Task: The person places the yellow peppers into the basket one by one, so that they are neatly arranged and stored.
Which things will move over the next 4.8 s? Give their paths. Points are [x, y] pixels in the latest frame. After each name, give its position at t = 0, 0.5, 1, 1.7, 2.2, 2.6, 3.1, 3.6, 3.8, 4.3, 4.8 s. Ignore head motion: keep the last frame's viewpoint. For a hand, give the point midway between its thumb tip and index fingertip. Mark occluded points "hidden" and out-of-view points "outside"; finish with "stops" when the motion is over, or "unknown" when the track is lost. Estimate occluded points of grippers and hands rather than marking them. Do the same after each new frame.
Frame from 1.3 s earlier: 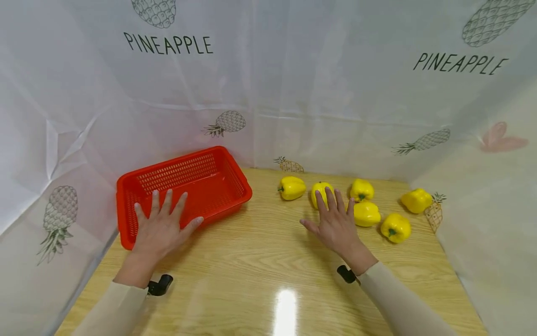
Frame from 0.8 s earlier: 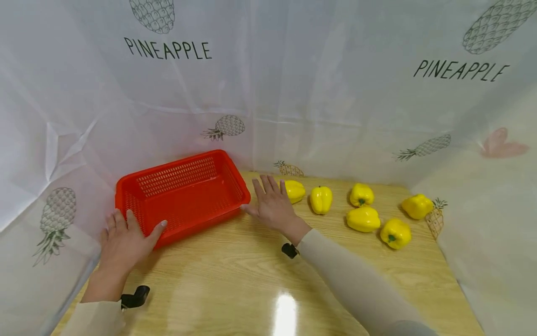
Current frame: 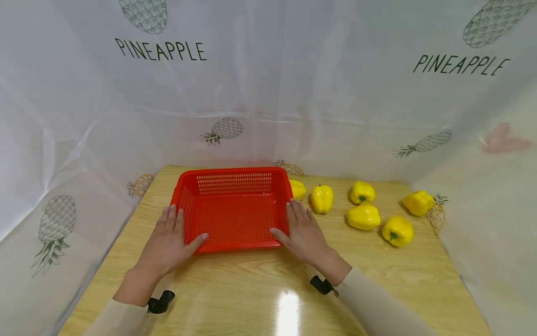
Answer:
red plastic basket: [233, 210] [243, 214] [245, 217] [249, 220] stops
yellow bell pepper: [321, 199] [321, 199] [321, 199] [321, 199] [321, 199] [323, 196] [322, 196] [323, 196] [326, 194] [330, 191] [329, 188]
right hand: [280, 218] [292, 228] unknown

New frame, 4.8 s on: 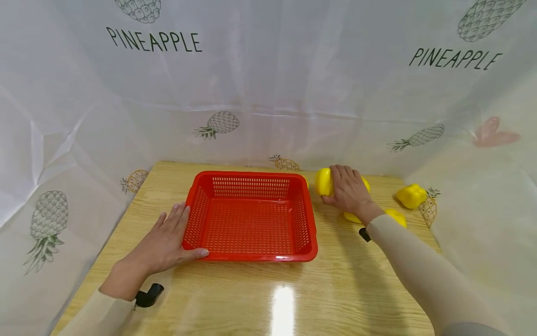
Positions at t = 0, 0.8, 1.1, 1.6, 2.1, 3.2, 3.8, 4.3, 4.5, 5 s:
yellow bell pepper: [326, 182] [317, 172] [292, 171] [249, 183] [227, 198] [224, 202] stops
right hand: [330, 184] [321, 173] [296, 172] [251, 184] [228, 200] [225, 205] [223, 204] [231, 189] [250, 173] [313, 159]

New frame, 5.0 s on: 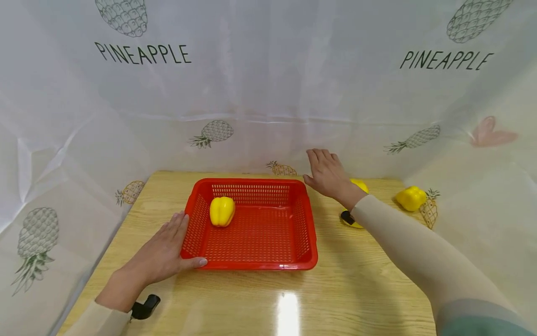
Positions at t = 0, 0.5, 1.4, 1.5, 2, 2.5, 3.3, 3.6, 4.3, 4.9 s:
right hand: [308, 164] [309, 188] [302, 192] [305, 193] [324, 205] [326, 213] [325, 218] [320, 210] [315, 209] [323, 202]

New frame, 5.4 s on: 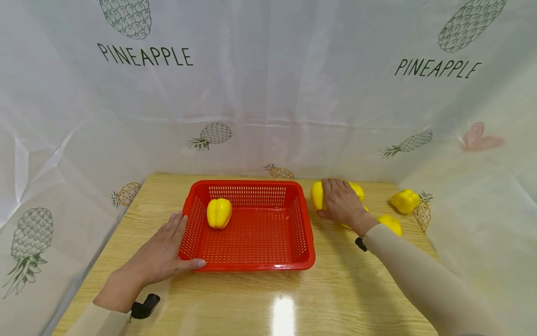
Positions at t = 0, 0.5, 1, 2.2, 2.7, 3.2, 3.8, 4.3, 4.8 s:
yellow bell pepper: [319, 196] [316, 185] [280, 180] [248, 211] stops
right hand: [323, 199] [321, 187] [283, 184] [248, 213] [247, 215] [247, 216] [245, 216] [255, 202] [302, 180]

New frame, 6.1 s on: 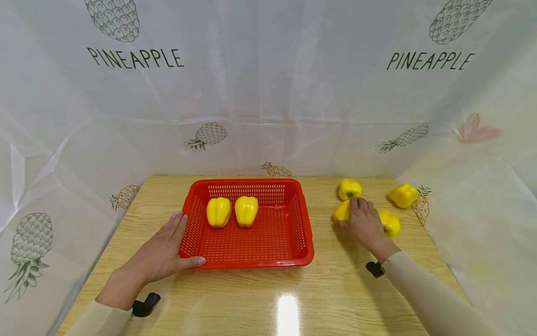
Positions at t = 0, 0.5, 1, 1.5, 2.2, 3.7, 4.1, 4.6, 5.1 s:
yellow bell pepper: [345, 212] [337, 212] [335, 212] [335, 212] [331, 200] [272, 204] [271, 209] stops
right hand: [349, 213] [342, 214] [341, 214] [342, 215] [338, 202] [276, 206] [274, 211] stops

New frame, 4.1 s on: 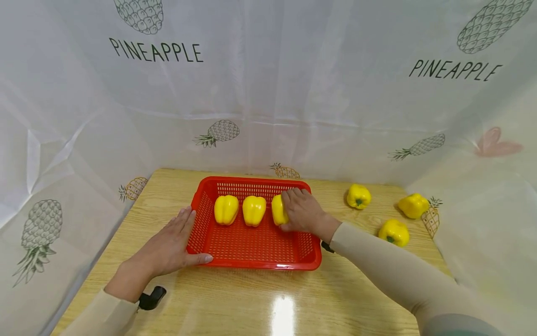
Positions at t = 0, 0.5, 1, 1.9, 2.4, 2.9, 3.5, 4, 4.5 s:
yellow bell pepper: [394, 233] [394, 233] [394, 233] [394, 233] [394, 233] [394, 233] [394, 233] [393, 231] [370, 228]
right hand: [282, 212] [280, 215] [280, 214] [278, 211] [282, 205] [327, 200] [391, 219] [393, 234] [370, 231]

